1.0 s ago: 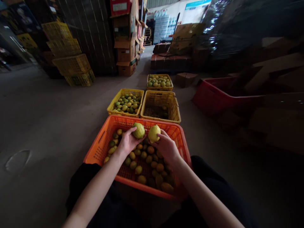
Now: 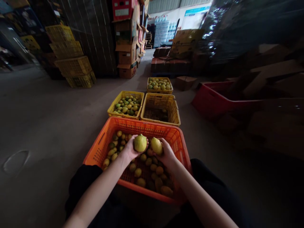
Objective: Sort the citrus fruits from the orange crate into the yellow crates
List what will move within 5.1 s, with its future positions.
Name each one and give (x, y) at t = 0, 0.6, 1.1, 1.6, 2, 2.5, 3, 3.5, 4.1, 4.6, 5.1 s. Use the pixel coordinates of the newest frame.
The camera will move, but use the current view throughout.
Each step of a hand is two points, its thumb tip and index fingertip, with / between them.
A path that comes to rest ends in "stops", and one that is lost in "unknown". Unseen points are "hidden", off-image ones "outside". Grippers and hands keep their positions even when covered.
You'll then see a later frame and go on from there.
green-yellow lemon: (140, 143) (140, 142) (138, 142) (137, 143) (138, 138) (139, 138) (144, 141) (144, 141) (140, 131) (145, 133) (145, 135)
small yellow lemon: (156, 146) (158, 146) (156, 148) (158, 147) (155, 143) (155, 144) (154, 143) (155, 143) (158, 136) stops
left hand: (138, 135)/(142, 135) (138, 134)/(140, 136) (136, 133)/(137, 135) (134, 136)/(138, 135) (135, 133)/(140, 134) (135, 134)/(145, 138) (138, 136)/(150, 143) (139, 135)/(149, 141) (145, 135)/(138, 126) (149, 141)/(145, 128) (148, 143)/(143, 130)
right hand: (156, 138)/(154, 140) (159, 139)/(157, 140) (156, 140)/(154, 142) (158, 140)/(155, 141) (155, 138)/(154, 139) (157, 139)/(152, 142) (156, 138)/(152, 143) (156, 138)/(152, 144) (155, 135)/(160, 134) (152, 139)/(159, 132) (154, 141)/(158, 132)

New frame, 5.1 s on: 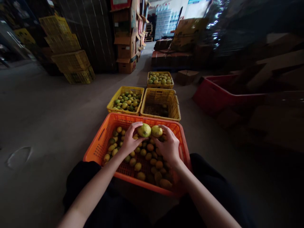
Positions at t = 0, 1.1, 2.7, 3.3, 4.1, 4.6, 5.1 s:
green-yellow lemon: (144, 130) (127, 131) (137, 123) (163, 116) stops
small yellow lemon: (157, 131) (141, 162) hidden hidden hidden hidden hidden
left hand: (148, 138)/(142, 125) (116, 126)/(122, 127) (142, 118)/(144, 119) (129, 156)/(130, 158) (137, 137)/(138, 138) (140, 137)/(140, 139) (130, 144)/(132, 149)
right hand: (154, 136)/(158, 127) (140, 155)/(137, 160) (139, 167)/(138, 163) (149, 150)/(149, 147) (155, 143)/(156, 141) (156, 142)/(154, 142) (150, 147)/(149, 144)

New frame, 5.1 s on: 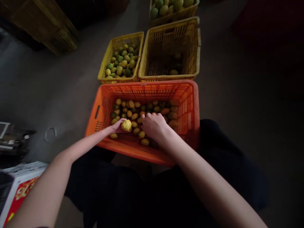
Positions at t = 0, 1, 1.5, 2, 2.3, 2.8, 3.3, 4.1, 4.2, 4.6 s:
bumpy yellow lemon: (126, 125) (88, 123) (90, 123) (90, 121) (97, 123) (104, 117) (116, 113) (120, 112) (118, 115) (119, 117)
large smooth yellow lemon: hidden hidden hidden (116, 112) (122, 115) (122, 114) (129, 113) (139, 109) (137, 112) (135, 116)
left hand: (127, 119)/(130, 124) (85, 120)/(87, 117) (88, 119)/(90, 115) (88, 116)/(91, 112) (95, 118)/(98, 114) (100, 106)/(104, 110) (111, 104)/(114, 102) (112, 111)/(119, 105) (110, 110)/(118, 106) (119, 113)/(126, 110)

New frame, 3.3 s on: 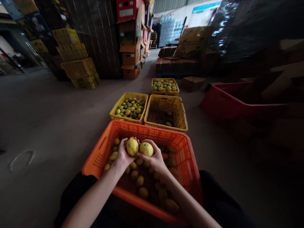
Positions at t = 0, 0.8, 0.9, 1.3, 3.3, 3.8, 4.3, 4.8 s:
bumpy yellow lemon: (132, 146) (141, 146) (140, 149) (139, 151) (139, 150) (139, 151) (139, 151) (146, 148)
large smooth yellow lemon: (146, 149) (157, 147) (156, 149) (154, 153) (151, 152) (151, 153) (152, 152) (158, 150)
left hand: (128, 138)/(132, 137) (136, 144)/(140, 141) (136, 143)/(140, 141) (141, 148)/(144, 146) (133, 141)/(138, 146) (135, 143)/(137, 144) (135, 142)/(139, 145) (144, 143)/(143, 146)
right hand: (138, 154)/(142, 144) (148, 151)/(152, 141) (147, 155)/(150, 143) (145, 158)/(148, 146) (153, 145)/(146, 147) (152, 146)/(145, 149) (153, 145)/(148, 148) (159, 142)/(154, 145)

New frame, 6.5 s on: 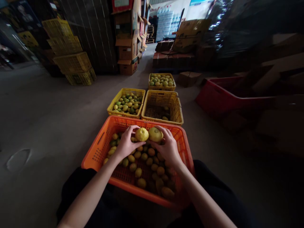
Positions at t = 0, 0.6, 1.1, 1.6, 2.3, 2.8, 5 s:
bumpy yellow lemon: (142, 134) (141, 134) (141, 132) (140, 129) (138, 130) (138, 134) (134, 143)
left hand: (146, 143)/(140, 129) (145, 143)/(141, 129) (143, 140)/(140, 125) (135, 132)/(135, 125) (138, 131)/(139, 128) (134, 128)/(139, 128) (132, 135)/(136, 133)
right hand: (151, 141)/(154, 127) (152, 140)/(153, 126) (151, 142)/(159, 130) (158, 137)/(160, 127) (157, 134)/(154, 128) (153, 137)/(149, 132) (157, 135)/(153, 132)

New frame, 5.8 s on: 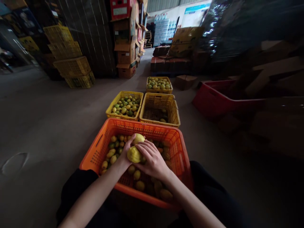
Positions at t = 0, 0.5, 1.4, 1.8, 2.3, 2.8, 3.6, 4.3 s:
bumpy yellow lemon: (134, 154) (151, 136) (148, 137) (147, 140) (147, 143) (151, 141) (154, 147) hidden
large smooth yellow lemon: (138, 140) (135, 137) (133, 135) (134, 139) (134, 139) (133, 141) (130, 138) (136, 141)
left hand: (136, 135)/(142, 137) (141, 148)/(137, 130) (134, 132)/(133, 130) (131, 130)/(135, 132) (134, 132)/(136, 133) (130, 132)/(135, 134) (127, 132)/(134, 133) (131, 133)/(138, 134)
right hand: (135, 163)/(133, 146) (148, 141)/(154, 129) (146, 143)/(151, 132) (149, 137)/(148, 137) (146, 138)/(144, 137) (154, 133)/(150, 136) (154, 136)/(153, 139) unknown

